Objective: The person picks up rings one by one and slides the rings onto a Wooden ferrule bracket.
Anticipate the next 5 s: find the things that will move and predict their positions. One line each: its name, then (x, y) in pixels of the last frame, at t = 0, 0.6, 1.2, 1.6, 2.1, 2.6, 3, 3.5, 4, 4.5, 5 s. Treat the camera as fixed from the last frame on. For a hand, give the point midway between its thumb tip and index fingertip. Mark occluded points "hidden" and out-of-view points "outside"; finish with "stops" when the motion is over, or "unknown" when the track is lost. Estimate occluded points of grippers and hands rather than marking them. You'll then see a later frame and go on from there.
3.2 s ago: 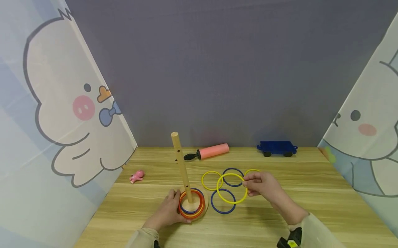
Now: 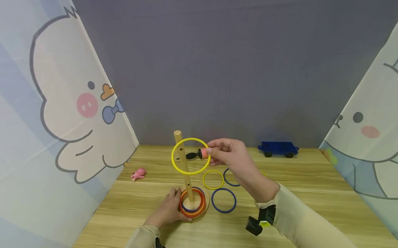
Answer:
yellow plastic ring: (191, 156) (185, 141) (186, 151) (193, 165) (194, 182) (195, 193) (193, 199) stops
right hand: (206, 150) (201, 136) (200, 145) (206, 162) (205, 179) (205, 190) (203, 195) (204, 198) (220, 193) (233, 196) (236, 204)

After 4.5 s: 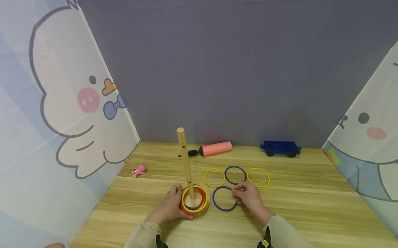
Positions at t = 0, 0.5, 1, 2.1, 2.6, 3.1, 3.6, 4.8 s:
blue plastic ring: (225, 198) (225, 199) (225, 206) (222, 203) (218, 192) (216, 180) (211, 169) (190, 141)
right hand: (234, 195) (237, 202) (238, 206) (233, 202) (230, 192) (229, 180) (225, 168) (206, 138)

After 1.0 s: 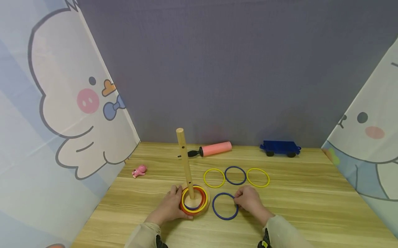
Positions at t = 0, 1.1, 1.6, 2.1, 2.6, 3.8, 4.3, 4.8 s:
blue plastic ring: (225, 206) (222, 203) (218, 192) (216, 180) (210, 169) (189, 141) (187, 145) (192, 159)
right hand: (237, 206) (233, 202) (230, 192) (229, 180) (225, 168) (205, 138) (203, 142) (206, 158)

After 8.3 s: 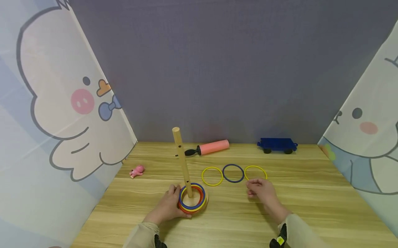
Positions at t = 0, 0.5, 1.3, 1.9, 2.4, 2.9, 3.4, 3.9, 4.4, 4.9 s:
yellow plastic ring: (256, 175) (256, 175) (256, 175) (253, 188) (241, 192) (230, 191) (221, 182) (214, 175) (207, 165) (197, 154)
right hand: (249, 187) (264, 182) (267, 183) (267, 191) (254, 193) (242, 190) (235, 180) (228, 173) (222, 163) (212, 148)

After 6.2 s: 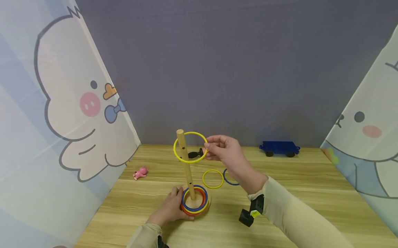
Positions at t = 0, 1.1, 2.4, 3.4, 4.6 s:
yellow plastic ring: (191, 147) (194, 170) (195, 197) stops
right hand: (204, 144) (207, 168) (206, 194) (239, 187) (245, 185)

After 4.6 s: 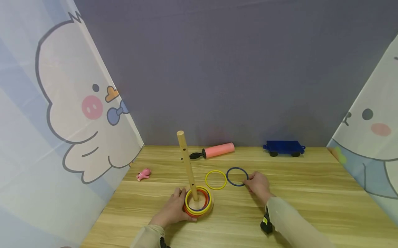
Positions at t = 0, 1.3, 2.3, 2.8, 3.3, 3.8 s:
blue plastic ring: (237, 176) (239, 192) (238, 194) (237, 192) stops
right hand: (248, 186) (251, 194) (250, 194) (250, 192) stops

